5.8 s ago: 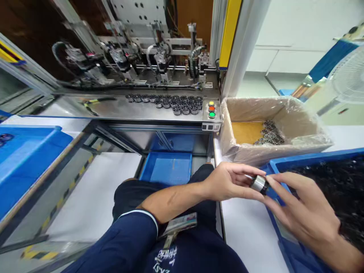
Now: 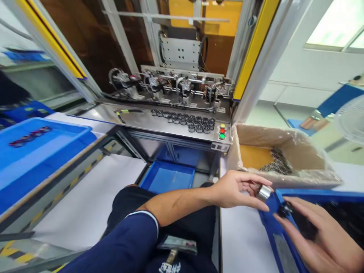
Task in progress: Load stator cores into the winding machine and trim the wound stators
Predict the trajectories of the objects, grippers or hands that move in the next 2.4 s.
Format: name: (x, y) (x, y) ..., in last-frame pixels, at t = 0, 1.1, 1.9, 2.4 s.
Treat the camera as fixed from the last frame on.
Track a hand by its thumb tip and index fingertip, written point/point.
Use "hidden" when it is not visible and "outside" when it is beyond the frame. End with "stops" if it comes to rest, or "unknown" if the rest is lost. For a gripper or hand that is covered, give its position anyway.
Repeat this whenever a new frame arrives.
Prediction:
silver stator core: (264, 193) (268, 210) (258, 192) (257, 200)
black plastic end cap: (286, 209) (275, 216) (255, 195) (249, 198)
left hand: (270, 225)/(273, 186) (274, 238)/(279, 204) (260, 193)/(264, 186) (266, 223)/(268, 195)
right hand: (279, 218)/(281, 201) (273, 219)/(275, 206) (329, 199)/(340, 211) (324, 204)/(328, 207)

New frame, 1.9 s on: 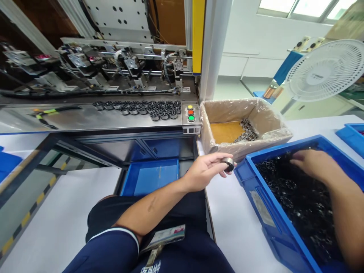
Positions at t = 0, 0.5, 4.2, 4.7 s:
silver stator core: (229, 163) (227, 171) hidden hidden
black plastic end cap: (227, 167) (220, 171) hidden hidden
left hand: (230, 164)/(234, 156) (236, 189)/(236, 163) unknown
right hand: (285, 151)/(292, 157) (281, 155)/(285, 157) (258, 175)/(254, 173) unknown

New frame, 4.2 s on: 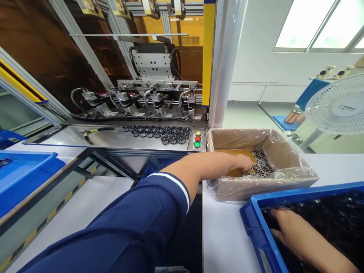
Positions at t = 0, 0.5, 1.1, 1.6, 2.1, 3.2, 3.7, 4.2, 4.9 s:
silver stator core: hidden hidden (234, 195) (231, 233) (230, 235) (219, 220) (216, 222) (220, 222) (223, 236)
black plastic end cap: hidden hidden (256, 224) (240, 239) (236, 242) (212, 218) (211, 218) (215, 219) (217, 231)

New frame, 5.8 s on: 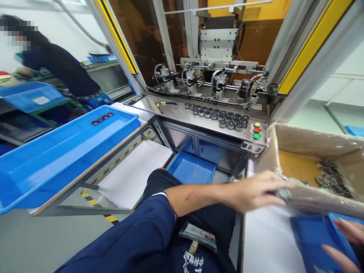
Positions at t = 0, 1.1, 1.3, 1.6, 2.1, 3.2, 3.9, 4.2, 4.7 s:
silver stator core: hidden hidden hidden hidden (333, 199) (328, 236) (322, 233) (322, 234) (323, 236)
black plastic end cap: hidden hidden hidden hidden outside (338, 247) (331, 243) (332, 243) (333, 246)

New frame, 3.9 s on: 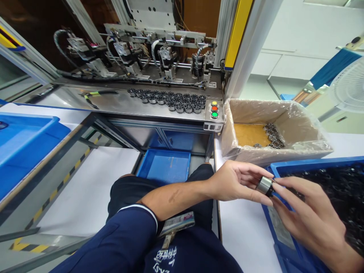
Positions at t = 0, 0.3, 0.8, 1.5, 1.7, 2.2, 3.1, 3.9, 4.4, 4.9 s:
silver stator core: (264, 185) (264, 186) (265, 187) (263, 188) (260, 188) (259, 184) (259, 186) (249, 171) (246, 176) (249, 177)
black plastic end cap: (270, 190) (271, 190) (271, 192) (268, 193) (265, 194) (260, 189) (262, 191) (248, 175) (239, 174) (244, 175)
left hand: (273, 220)/(275, 181) (272, 219)/(276, 181) (273, 222)/(276, 181) (269, 219)/(274, 183) (269, 210)/(276, 182) (271, 199)/(277, 179) (272, 202)/(276, 179) (255, 178)/(259, 167) (260, 200)/(259, 167) (263, 211)/(266, 173)
right hand: (273, 193)/(274, 181) (269, 195)/(278, 178) (270, 195)/(273, 180) (266, 197)/(268, 187) (263, 199)/(266, 190) (264, 186)/(263, 175) (271, 191)/(269, 188) (297, 165)/(302, 170) unknown

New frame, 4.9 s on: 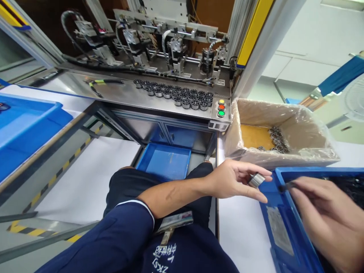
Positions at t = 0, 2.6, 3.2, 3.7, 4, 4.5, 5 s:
black and yellow cutting pliers: (96, 83) (96, 83) (96, 83) (74, 68) (38, 9) (67, 25) (70, 29)
left hand: (272, 217)/(274, 178) (123, 98)/(124, 97) (45, 68)/(56, 68) (31, 63)/(39, 65) (94, 83)/(95, 86) (106, 97)/(106, 98) (105, 95)/(106, 97)
right hand: (293, 188)/(292, 183) (123, 103)/(110, 93) (92, 96)/(91, 84) (56, 58)/(69, 71) outside (52, 2)/(55, 14) (60, 8)/(61, 18)

